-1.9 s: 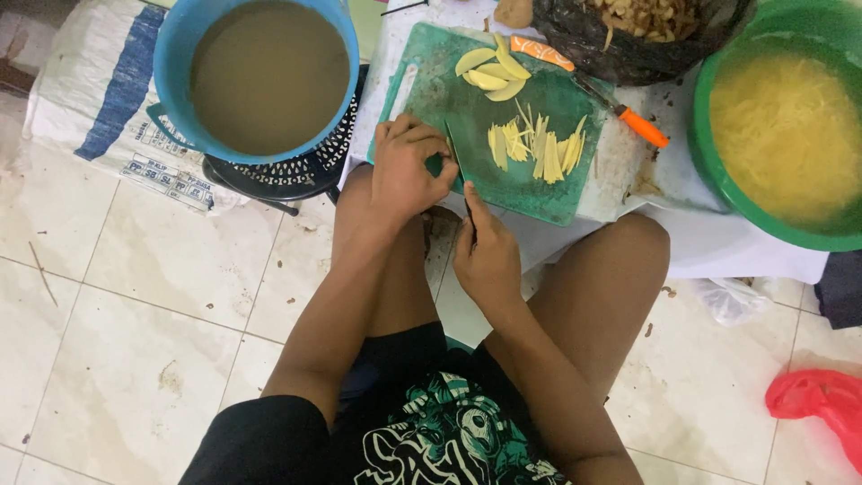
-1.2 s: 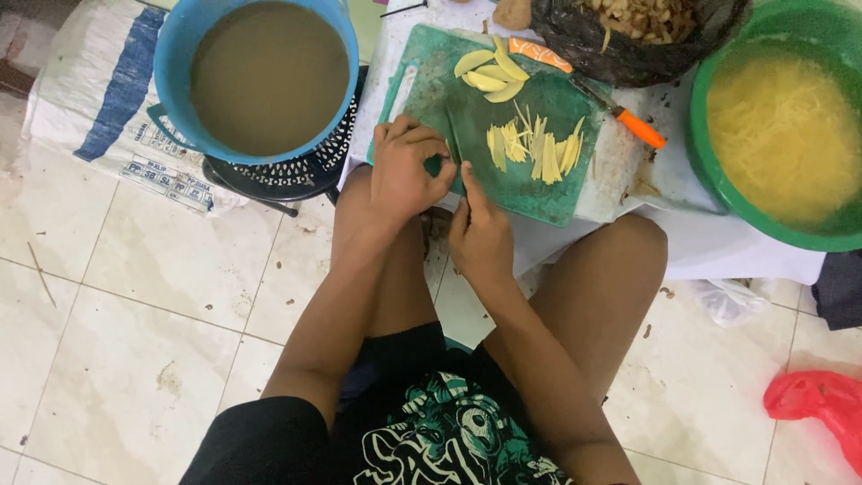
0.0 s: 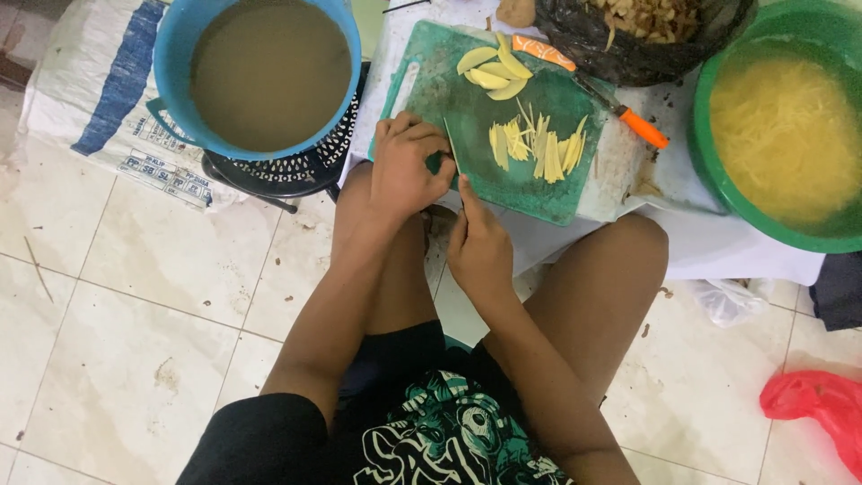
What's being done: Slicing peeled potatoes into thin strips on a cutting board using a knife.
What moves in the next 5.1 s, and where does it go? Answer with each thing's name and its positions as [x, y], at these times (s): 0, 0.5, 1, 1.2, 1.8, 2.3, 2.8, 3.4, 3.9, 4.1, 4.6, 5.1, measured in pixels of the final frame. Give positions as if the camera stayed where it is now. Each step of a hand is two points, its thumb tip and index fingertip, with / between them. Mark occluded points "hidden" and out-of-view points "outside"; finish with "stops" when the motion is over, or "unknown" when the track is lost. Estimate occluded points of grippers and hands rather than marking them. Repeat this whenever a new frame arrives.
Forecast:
black-handled kitchen knife: [458, 170] [466, 165] [454, 171] [453, 170] [513, 166] [520, 165] [502, 171] [547, 156] [546, 149] [523, 152] [475, 174] [466, 179]
peeled potato slice: [486, 79] [486, 79] [486, 79] [486, 79] [486, 79] [486, 79] [486, 79] [490, 85] [472, 90] [457, 147] [451, 145] [448, 152]
left hand: [447, 155]/[450, 155] [438, 144]/[441, 151] [431, 139]/[436, 143] [432, 139]/[436, 145] [461, 151]/[466, 134] [520, 184]/[518, 145] [518, 177]/[527, 146] [476, 91]/[482, 76] [454, 92]/[469, 80] [446, 133]/[461, 118] [440, 156]/[438, 149] [444, 157]/[445, 157]
right hand: [465, 216]/[465, 174] [471, 208]/[473, 168] [465, 217]/[465, 177] [463, 216]/[462, 177] [523, 208]/[518, 173] [522, 208]/[515, 174] [515, 207]/[504, 187] [548, 199]/[556, 165] [549, 193]/[558, 160] [531, 198]/[535, 166] [489, 206]/[485, 175] [477, 215]/[473, 183]

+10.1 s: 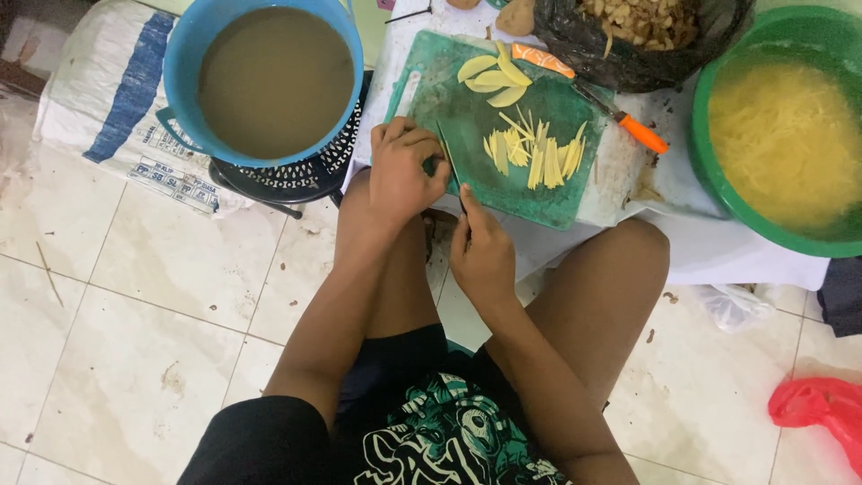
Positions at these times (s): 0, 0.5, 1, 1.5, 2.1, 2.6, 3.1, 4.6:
left hand: [441, 157]/[441, 162] [441, 156]/[441, 159] [440, 154]/[443, 159] [437, 155]/[441, 160] [437, 152]/[440, 155] [432, 147]/[437, 154] [426, 147]/[433, 155] [436, 159]/[441, 157]

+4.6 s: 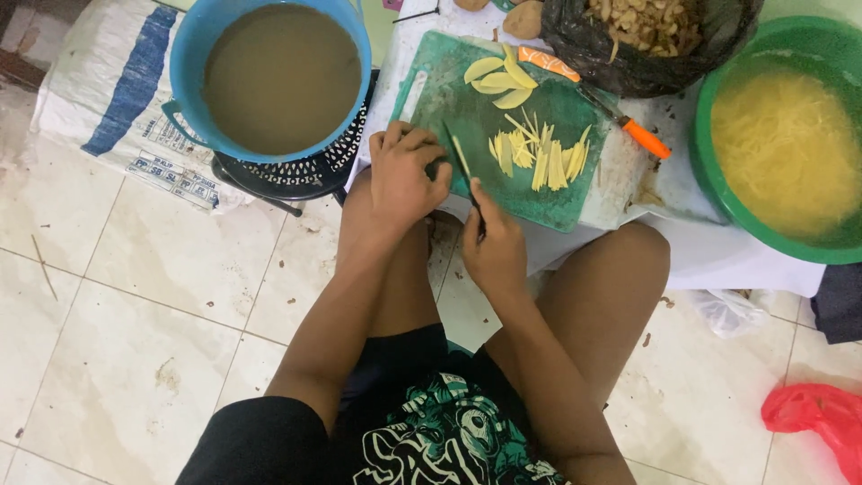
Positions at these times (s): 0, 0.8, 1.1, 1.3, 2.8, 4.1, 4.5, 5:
black-handled kitchen knife: [466, 175] [510, 172] [522, 165] [523, 165] [574, 155] [468, 183] [460, 178] [458, 181]
peeled potato slice: [517, 70] [517, 70] [517, 70] [517, 70] hidden [444, 156] stops
left hand: [441, 159]/[446, 157] [477, 172]/[481, 145] [510, 189]/[517, 153] [512, 188]/[519, 151] [504, 51]/[501, 45] [439, 163]/[439, 156] [444, 156]/[447, 157] [447, 157]/[445, 159]
right hand: [476, 211]/[476, 177] [520, 207]/[517, 175] [529, 206]/[526, 178] [530, 207]/[524, 177] [565, 197]/[584, 170] [482, 218]/[480, 185] [471, 219]/[469, 182] [465, 225]/[465, 185]

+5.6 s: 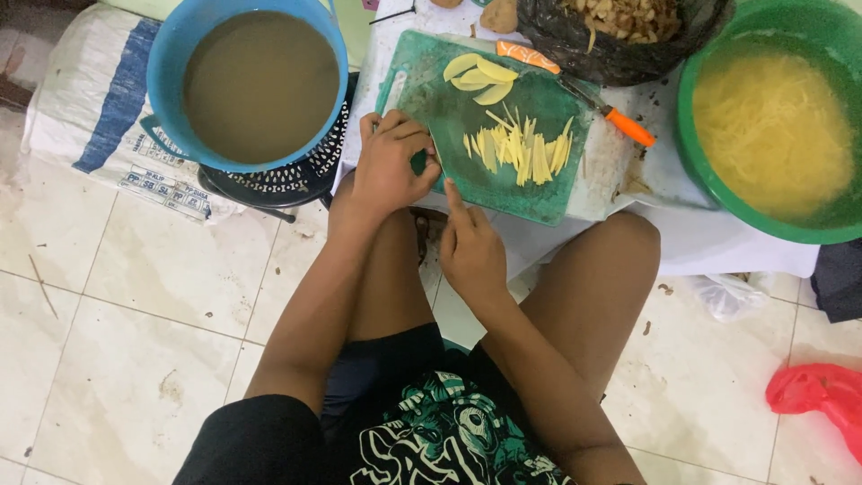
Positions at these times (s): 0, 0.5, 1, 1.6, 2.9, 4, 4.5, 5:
left hand: [433, 155]/[430, 155] [432, 155]/[430, 154] [431, 154]/[430, 154] [431, 155]/[429, 155] [430, 153]/[428, 155] [428, 152]/[429, 156] [427, 153]/[427, 153] [413, 141]/[416, 144]

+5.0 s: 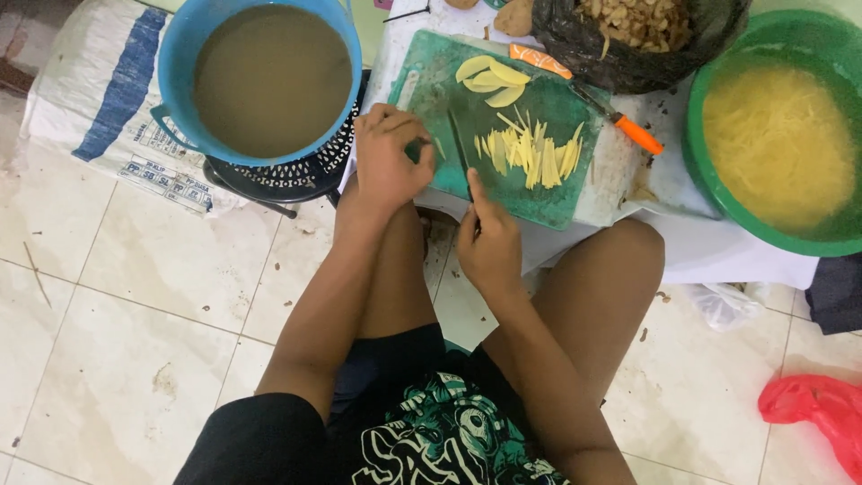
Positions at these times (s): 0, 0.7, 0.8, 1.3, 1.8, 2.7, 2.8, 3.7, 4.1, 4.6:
black-handled kitchen knife: [466, 166] [485, 171] [488, 168] [506, 172] [550, 162] [552, 158] [548, 159] [464, 176] [457, 175] [456, 176]
peeled potato slice: [509, 73] [509, 73] [509, 73] [509, 73] [509, 73] [499, 71] [481, 77] [445, 153] stops
left hand: [426, 140]/[429, 143] [456, 154]/[461, 138] [476, 166]/[479, 144] [511, 171]/[518, 144] [476, 108]/[486, 82] [493, 70]/[507, 66] [475, 83]/[487, 72] [436, 161]/[440, 159] [445, 158]/[442, 157] [446, 155]/[444, 155]
right hand: [476, 209]/[472, 168] [498, 215]/[491, 176] [501, 213]/[494, 177] [515, 211]/[504, 184] [543, 204]/[559, 168] [546, 200]/[561, 168] [543, 201]/[558, 168] [474, 214]/[473, 178] [465, 219]/[464, 180] [464, 218]/[462, 177]

